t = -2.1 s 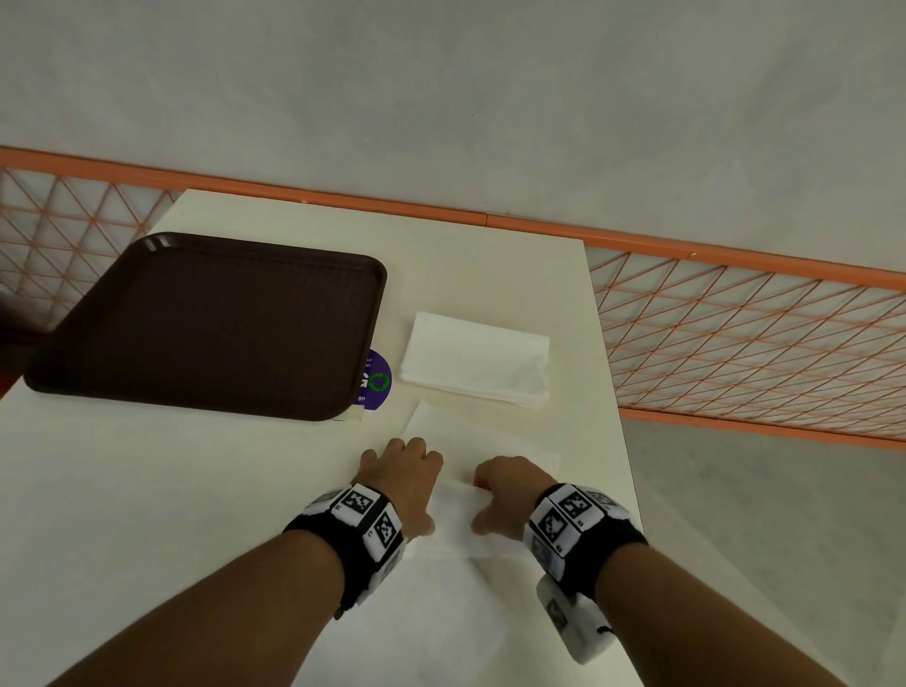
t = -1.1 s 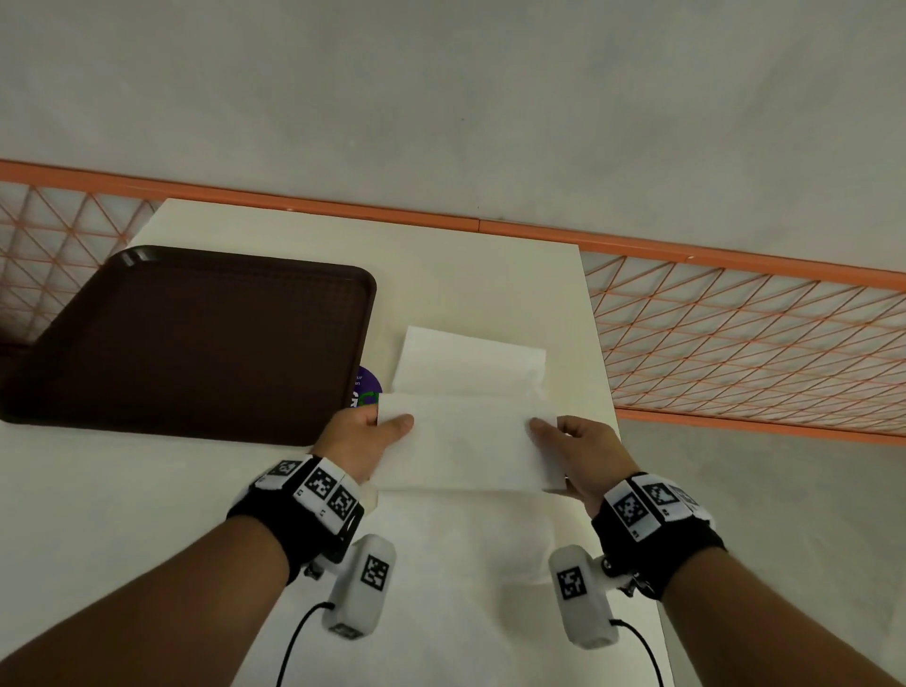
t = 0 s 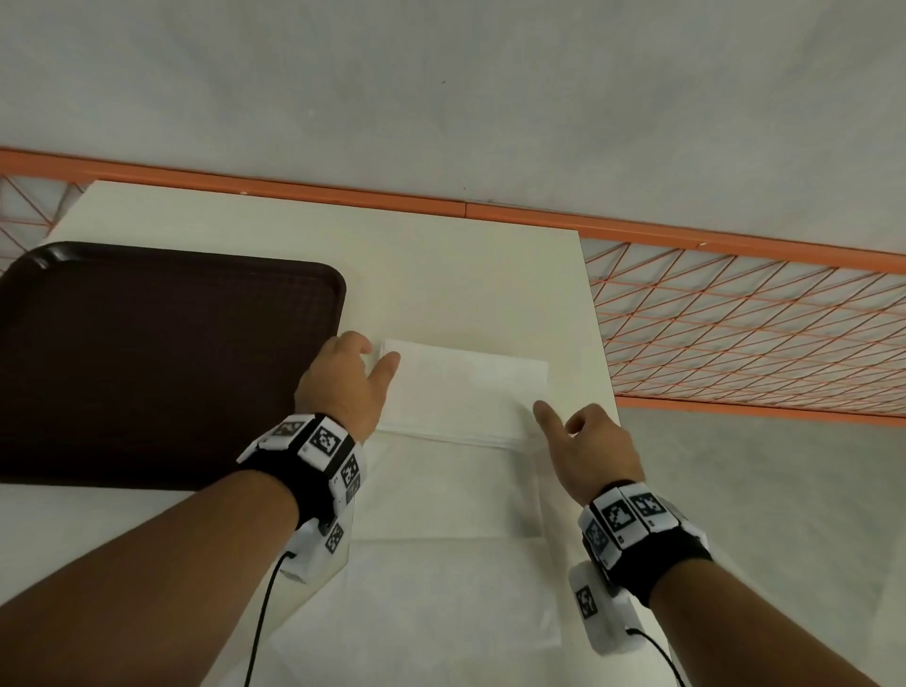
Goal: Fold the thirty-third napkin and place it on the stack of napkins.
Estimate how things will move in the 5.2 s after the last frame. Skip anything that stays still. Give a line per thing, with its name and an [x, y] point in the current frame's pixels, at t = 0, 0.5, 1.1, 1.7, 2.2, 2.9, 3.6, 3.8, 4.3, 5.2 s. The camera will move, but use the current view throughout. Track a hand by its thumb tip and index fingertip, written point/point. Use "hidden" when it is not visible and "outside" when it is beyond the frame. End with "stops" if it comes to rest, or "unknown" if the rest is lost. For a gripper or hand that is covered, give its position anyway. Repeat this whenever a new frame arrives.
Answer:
white paper napkin: [450, 538] [450, 538] [435, 592] [417, 608] [414, 651] [429, 607] [441, 617] [441, 617] [471, 561] [463, 393]
left hand: [393, 350]/[368, 349] [395, 488]/[374, 452] [377, 514]/[376, 505] [363, 517]/[368, 515] [360, 619]/[361, 622] [408, 643]/[409, 563] [414, 625]/[404, 550] [419, 622]/[405, 556] [397, 565]/[392, 547] [401, 360]/[375, 365]
right hand: [537, 401]/[565, 430] [504, 534]/[527, 492] [507, 558]/[516, 541] [498, 550]/[497, 533] [489, 657]/[481, 644] [456, 661]/[459, 582] [460, 654]/[482, 579] [460, 657]/[470, 580] [525, 543]/[530, 543] [530, 377]/[550, 389]

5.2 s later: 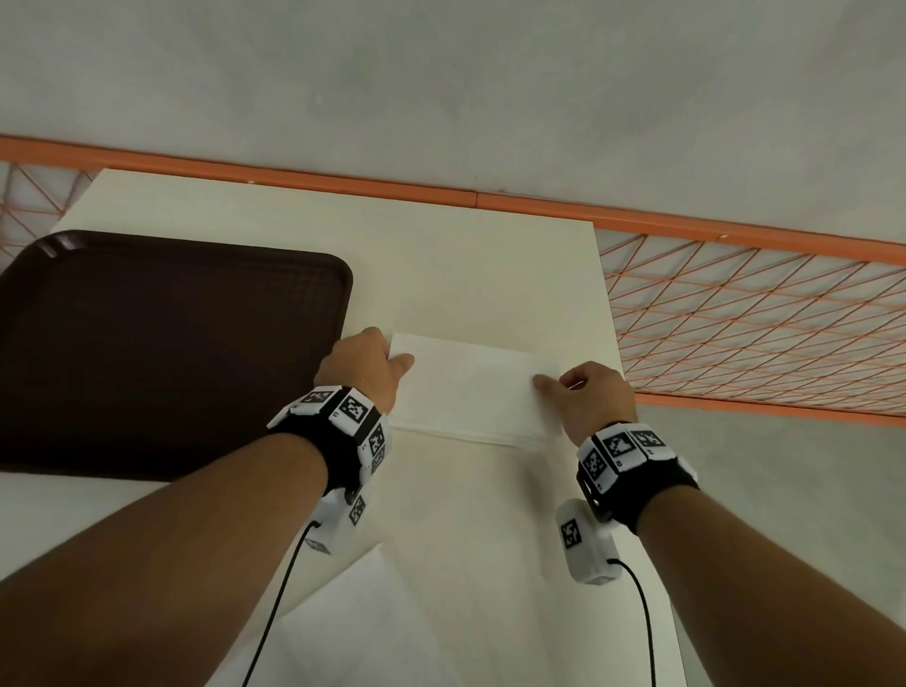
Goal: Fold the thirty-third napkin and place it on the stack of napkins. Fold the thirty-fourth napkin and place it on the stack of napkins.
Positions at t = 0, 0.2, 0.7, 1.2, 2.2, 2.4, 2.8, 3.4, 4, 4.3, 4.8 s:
white paper napkin: [354, 633] [354, 633] [363, 663] [391, 645] [429, 601] [417, 585] [402, 594] [431, 579] [431, 575] [428, 588] [432, 576]
left hand: [408, 353]/[381, 358] [393, 352]/[365, 346] [406, 629]/[422, 586] [392, 576]/[391, 537] [373, 619]/[392, 585] [363, 569]/[368, 547] [360, 588]/[366, 569] [401, 613]/[406, 556] [408, 618]/[417, 552] [406, 618]/[412, 568] [400, 602]/[396, 575]
right hand: [541, 373]/[562, 386] [554, 377]/[581, 391] [511, 506]/[527, 517] [438, 655]/[459, 582] [465, 618]/[460, 582] [492, 593]/[481, 561] [485, 611]/[464, 616] [437, 620]/[443, 570] [430, 628]/[439, 579] [439, 640]/[437, 625] [455, 627]/[455, 622]

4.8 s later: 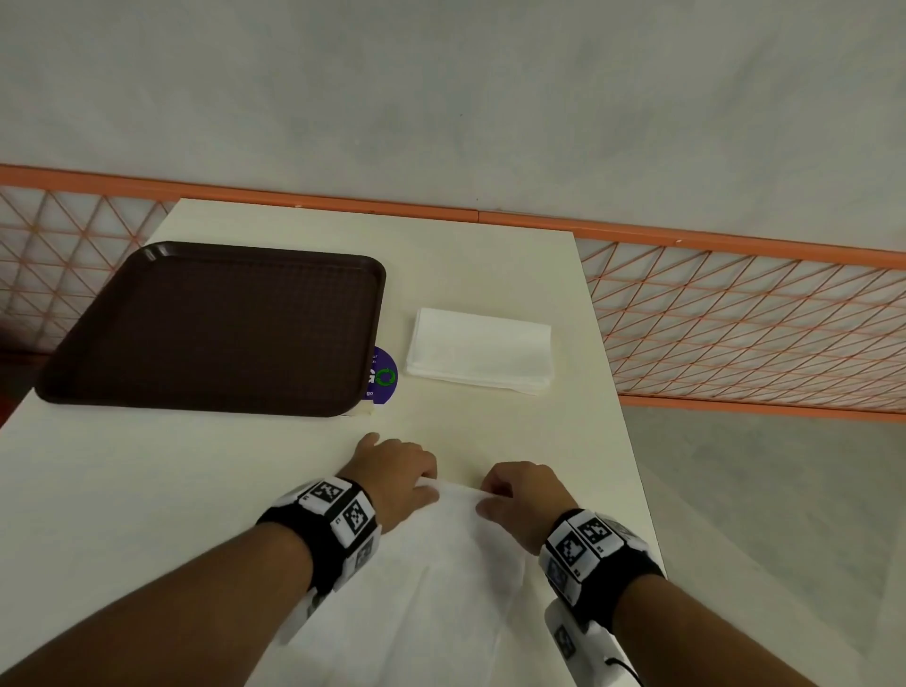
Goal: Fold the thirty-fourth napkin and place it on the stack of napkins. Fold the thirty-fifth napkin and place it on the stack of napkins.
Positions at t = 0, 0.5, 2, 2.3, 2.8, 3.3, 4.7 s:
white paper napkin: [453, 524] [443, 509] [448, 517] [449, 523] [472, 477] [479, 385] hidden
white paper napkin: [403, 623] [403, 623] [403, 623] [403, 623] [403, 623] [403, 623] [467, 526]
left hand: [442, 484]/[435, 473] [395, 448]/[394, 451] [427, 477]/[429, 453] [424, 482]/[434, 455] [415, 447]/[411, 451] [419, 366]/[420, 382] [445, 493]/[446, 479]
right hand: [483, 504]/[482, 501] [504, 483]/[501, 482] [479, 508]/[485, 485] [470, 506]/[469, 498] [525, 444]/[524, 455] [536, 384]/[540, 393] [508, 475]/[529, 499]

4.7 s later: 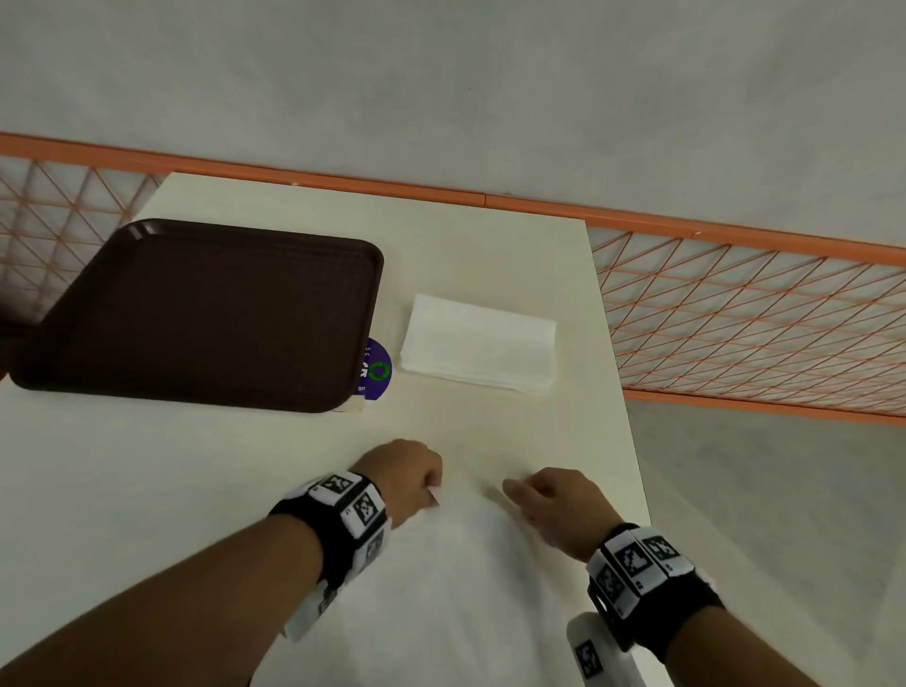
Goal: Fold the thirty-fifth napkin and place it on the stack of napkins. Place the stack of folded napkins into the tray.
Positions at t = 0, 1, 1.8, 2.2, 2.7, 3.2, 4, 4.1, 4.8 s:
white paper napkin: [446, 574] [436, 578] [446, 539] [462, 529] [485, 417] [501, 296] hidden hidden hidden
stack of folded white napkins: [480, 343] [480, 343] [480, 343] [480, 343] [480, 343] [480, 343] [478, 339] [474, 340] [477, 383]
left hand: [436, 498]/[438, 482] [435, 515]/[419, 507] [423, 514]/[420, 465] [428, 502]/[423, 472] [432, 422]/[427, 415] [438, 320]/[422, 330] [450, 326]/[409, 323] [452, 335]/[410, 323] [448, 349]/[423, 317]
right hand: [504, 482]/[525, 508] [463, 589]/[478, 548] [469, 526]/[480, 470] [489, 510]/[497, 481] [530, 440]/[533, 435] [541, 328]/[556, 338] [494, 325]/[522, 286] [476, 335]/[496, 289] [470, 369]/[489, 343]

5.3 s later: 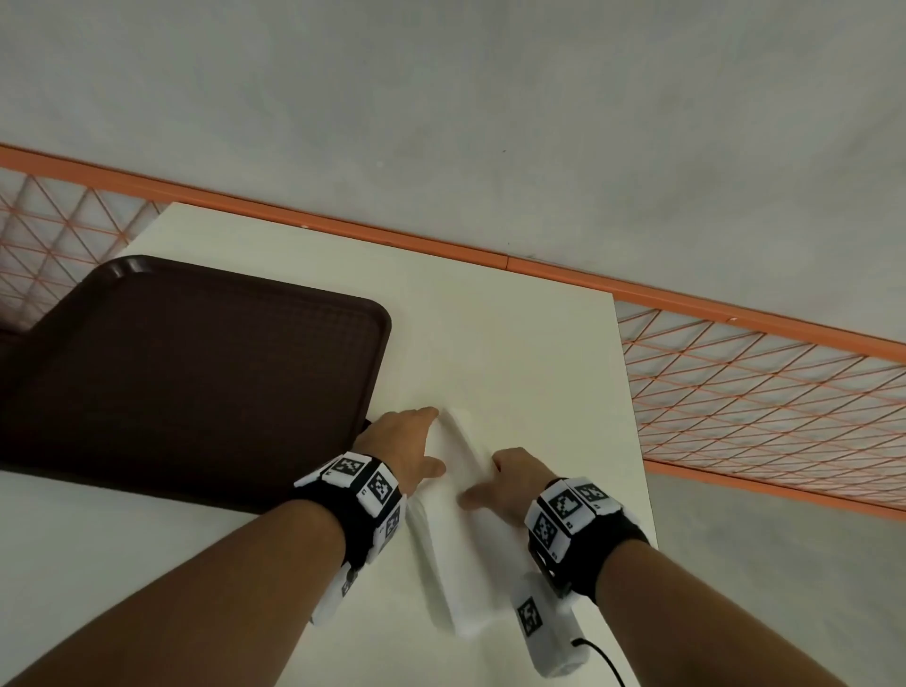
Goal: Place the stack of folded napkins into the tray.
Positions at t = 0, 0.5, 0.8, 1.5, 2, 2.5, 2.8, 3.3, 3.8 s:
stack of folded white napkins: [466, 521] [456, 529] [436, 549] [418, 633] [341, 649] [32, 554] outside [129, 394] [282, 396]
left hand: [447, 457]/[433, 404] [416, 446]/[462, 484] [435, 517]/[427, 502] [385, 524]/[428, 547] [246, 536]/[362, 541] outside/[164, 471] outside/[90, 421] [47, 342]/[93, 356] [109, 340]/[108, 342]
right hand: [458, 501]/[482, 487] [460, 511]/[459, 492] [448, 531]/[475, 512] [464, 581]/[474, 569] [403, 586]/[409, 568] [42, 518]/[46, 503] outside/[10, 440] [173, 369]/[183, 358] [313, 379]/[339, 372]

